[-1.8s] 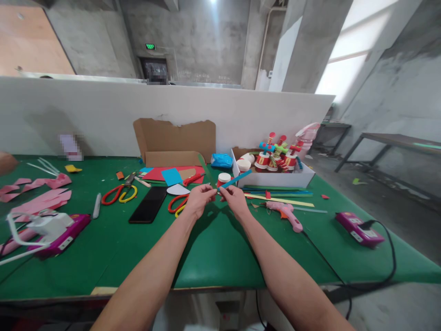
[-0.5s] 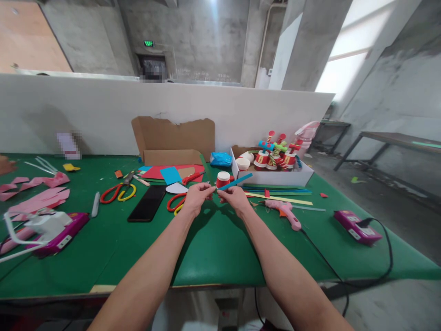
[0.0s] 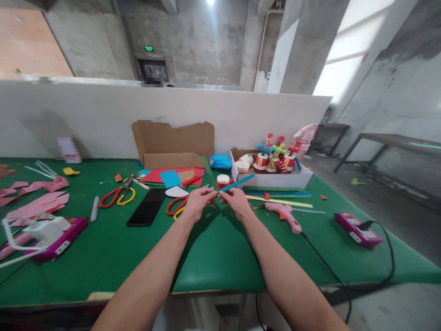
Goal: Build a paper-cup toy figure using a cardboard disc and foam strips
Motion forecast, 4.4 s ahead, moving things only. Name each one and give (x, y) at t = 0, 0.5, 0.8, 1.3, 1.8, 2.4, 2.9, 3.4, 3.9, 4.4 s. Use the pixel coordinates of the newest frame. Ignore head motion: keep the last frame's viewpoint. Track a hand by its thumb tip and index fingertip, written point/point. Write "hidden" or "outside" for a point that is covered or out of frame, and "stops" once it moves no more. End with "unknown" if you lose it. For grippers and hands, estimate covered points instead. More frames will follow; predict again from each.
joined blue and green strips: (223, 189) (222, 189) (222, 189) (219, 188) (217, 190) (213, 194) (217, 188) stops
left hand: (220, 192)/(216, 192) (219, 190)/(213, 192) (220, 191)/(214, 192) (217, 189)/(212, 192) (218, 190)/(212, 192) (218, 192)/(214, 192) (218, 187)/(214, 189) (217, 189)/(212, 190) (217, 189)/(214, 189) (213, 185)/(209, 187)

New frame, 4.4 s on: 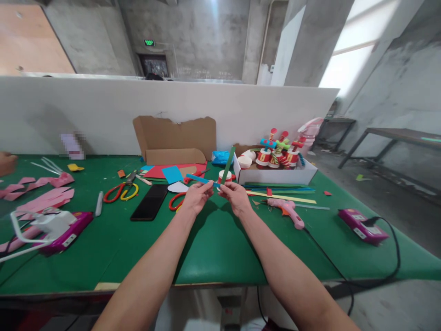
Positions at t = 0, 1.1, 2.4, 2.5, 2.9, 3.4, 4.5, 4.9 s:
left hand: (215, 181)/(211, 183) (197, 171)/(199, 176) (211, 177)/(207, 182) (207, 176)/(203, 179) (183, 168)/(181, 171) (229, 183)/(224, 185) (224, 188)/(223, 187) (225, 185)/(221, 190)

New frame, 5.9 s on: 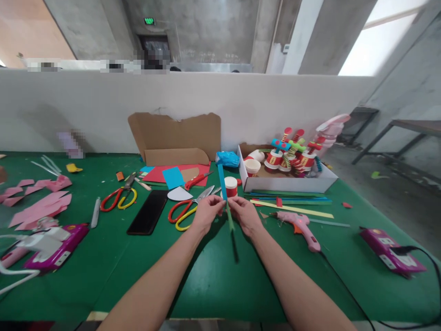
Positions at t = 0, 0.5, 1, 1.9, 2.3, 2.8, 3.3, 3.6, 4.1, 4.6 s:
joined blue and green strips: (226, 201) (231, 197) (228, 197) (228, 198) (229, 198) (230, 198) (234, 197) (235, 196) (240, 192) (228, 200)
left hand: (229, 201)/(224, 204) (233, 204)/(230, 199) (229, 200)/(224, 204) (228, 200)/(223, 203) (228, 199)/(223, 203) (225, 198)/(222, 200) (216, 191)/(212, 193) (207, 186)/(205, 189) (215, 192)/(211, 190) (228, 199)/(224, 202)
right hand: (227, 200)/(227, 201) (231, 196)/(232, 198) (227, 199)/(226, 197) (226, 202)/(227, 202) (226, 200)/(228, 202) (227, 199)/(230, 202) (231, 197)/(234, 199) (232, 197)/(235, 198) (240, 193)/(241, 194) (225, 202)/(227, 202)

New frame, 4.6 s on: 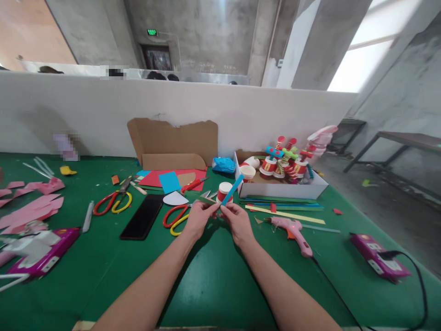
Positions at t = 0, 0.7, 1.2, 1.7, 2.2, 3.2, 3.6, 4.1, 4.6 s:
left hand: (223, 204)/(220, 207) (210, 196)/(205, 199) (189, 185)/(187, 188) (226, 207)/(221, 208) (223, 206)/(217, 208) (224, 206)/(216, 209) (225, 207)/(221, 209) (225, 205)/(221, 207) (224, 205)/(218, 209)

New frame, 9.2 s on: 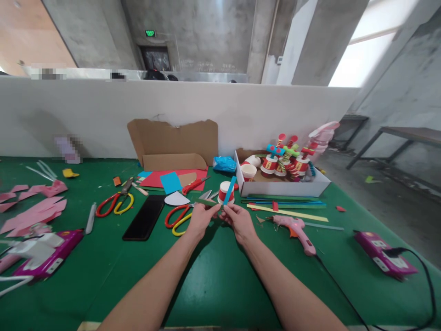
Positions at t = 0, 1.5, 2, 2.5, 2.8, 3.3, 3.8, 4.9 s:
joined blue and green strips: (224, 205) (225, 204) (226, 205) (221, 203) (213, 196) (224, 205) stops
left hand: (224, 204)/(218, 210) (226, 206)/(221, 209) (228, 207)/(221, 209) (221, 202)/(216, 208) (215, 197)/(211, 203) (225, 206)/(218, 209) (219, 199)/(218, 207) (222, 202)/(216, 208)
right hand: (222, 205)/(222, 207) (222, 207)/(225, 208) (223, 205)/(225, 205) (241, 193)/(242, 197) (249, 190)/(242, 196) (221, 207)/(223, 206) stops

